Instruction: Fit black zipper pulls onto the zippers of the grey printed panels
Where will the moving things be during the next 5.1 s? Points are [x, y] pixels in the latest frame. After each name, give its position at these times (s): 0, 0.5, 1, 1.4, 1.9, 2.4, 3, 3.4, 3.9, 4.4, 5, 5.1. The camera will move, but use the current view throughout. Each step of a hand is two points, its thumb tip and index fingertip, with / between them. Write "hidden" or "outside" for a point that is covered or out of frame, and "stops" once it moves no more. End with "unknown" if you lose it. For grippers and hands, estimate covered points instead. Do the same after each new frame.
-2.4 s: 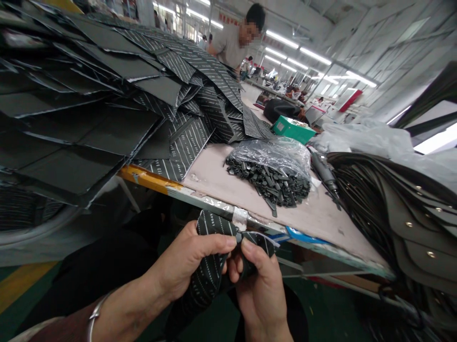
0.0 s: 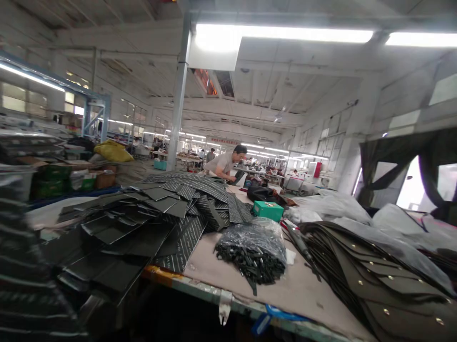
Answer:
black zipper pull: hidden hidden hidden [225, 256] [224, 292] [223, 325] [224, 320] stops

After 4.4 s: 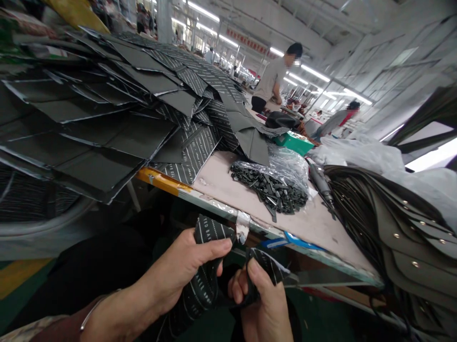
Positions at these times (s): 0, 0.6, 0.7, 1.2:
left hand: [235, 239]/[219, 268] [238, 243]/[229, 256] [239, 244]/[230, 256] [241, 243]/[234, 257]
right hand: [252, 258]/[247, 283] [250, 252]/[247, 282] [250, 251]/[246, 281] [251, 247]/[245, 274]

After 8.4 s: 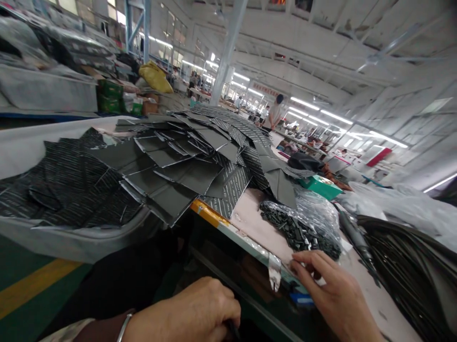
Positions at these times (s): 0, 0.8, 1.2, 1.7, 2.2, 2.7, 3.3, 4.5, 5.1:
grey printed zipper panel: [233, 331] outside outside outside [261, 320] [254, 304] [253, 299] [258, 297] [269, 314]
black zipper pull: [293, 260] [273, 285] [273, 275] [274, 284] stops
left hand: [223, 337]/[234, 340] [230, 341]/outside [239, 338]/outside [262, 335]/[258, 339] [270, 328]/[262, 301] [273, 300]/[259, 306] [275, 286]/[260, 303] [283, 283]/[273, 294] [271, 289]/[267, 308]
right hand: [294, 262]/[292, 263] [270, 290]/[270, 287] [271, 277]/[274, 274] outside/[262, 340] [273, 328]/[274, 326] [268, 333]/[274, 338] [282, 300]/[282, 321] [279, 286]/[278, 298] [284, 309]/[275, 303]

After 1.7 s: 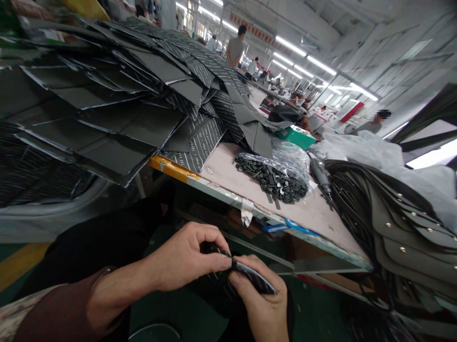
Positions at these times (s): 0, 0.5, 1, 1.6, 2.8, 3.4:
grey printed zipper panel: [225, 280] [232, 253] [224, 243] [224, 239] [229, 236] [240, 247]
left hand: [232, 263]/[229, 266] [237, 257]/[234, 239] [241, 235]/[230, 243] [243, 225]/[230, 240] [252, 221]/[243, 231] [241, 228]/[237, 243]
right hand: [233, 273]/[231, 267] [243, 256]/[243, 254] [237, 261]/[241, 263] [250, 234]/[250, 250] [249, 225]/[248, 234] [253, 241]/[248, 239]

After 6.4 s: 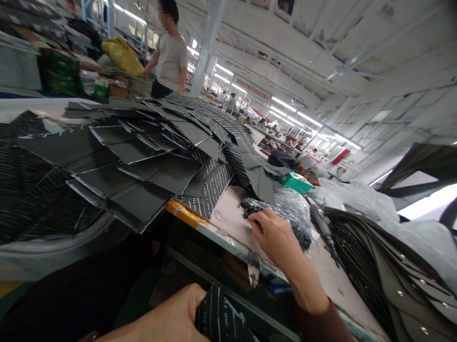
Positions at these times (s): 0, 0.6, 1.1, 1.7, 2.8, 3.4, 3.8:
grey printed zipper panel: hidden outside outside outside [235, 313] [235, 304] [239, 300]
black zipper pull: [247, 216] [256, 289] [252, 276] [254, 283] stops
right hand: [255, 222]/[249, 223] [261, 305]/[257, 293] [253, 289]/[250, 276] outside/[249, 331] [266, 319]/[256, 325] [260, 296]/[251, 322] [262, 291]/[254, 316]

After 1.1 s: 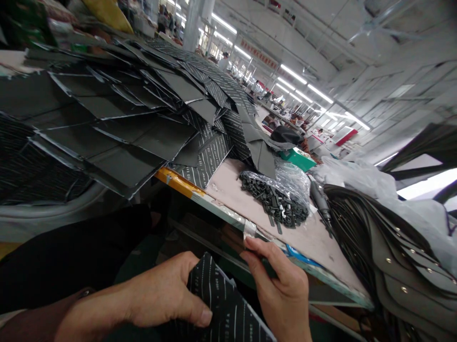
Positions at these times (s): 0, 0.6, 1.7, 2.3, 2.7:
grey printed zipper panel: [225, 306] [231, 308] [227, 274] [229, 265] [232, 263]
left hand: [207, 331]/[205, 320] [238, 303]/[233, 291] [246, 253]/[234, 280] [247, 247]/[237, 272] [253, 249]/[242, 273]
right hand: [247, 253]/[244, 242] [242, 297]/[241, 287] [258, 279]/[248, 284] [253, 260]/[243, 281] [256, 256]/[247, 276]

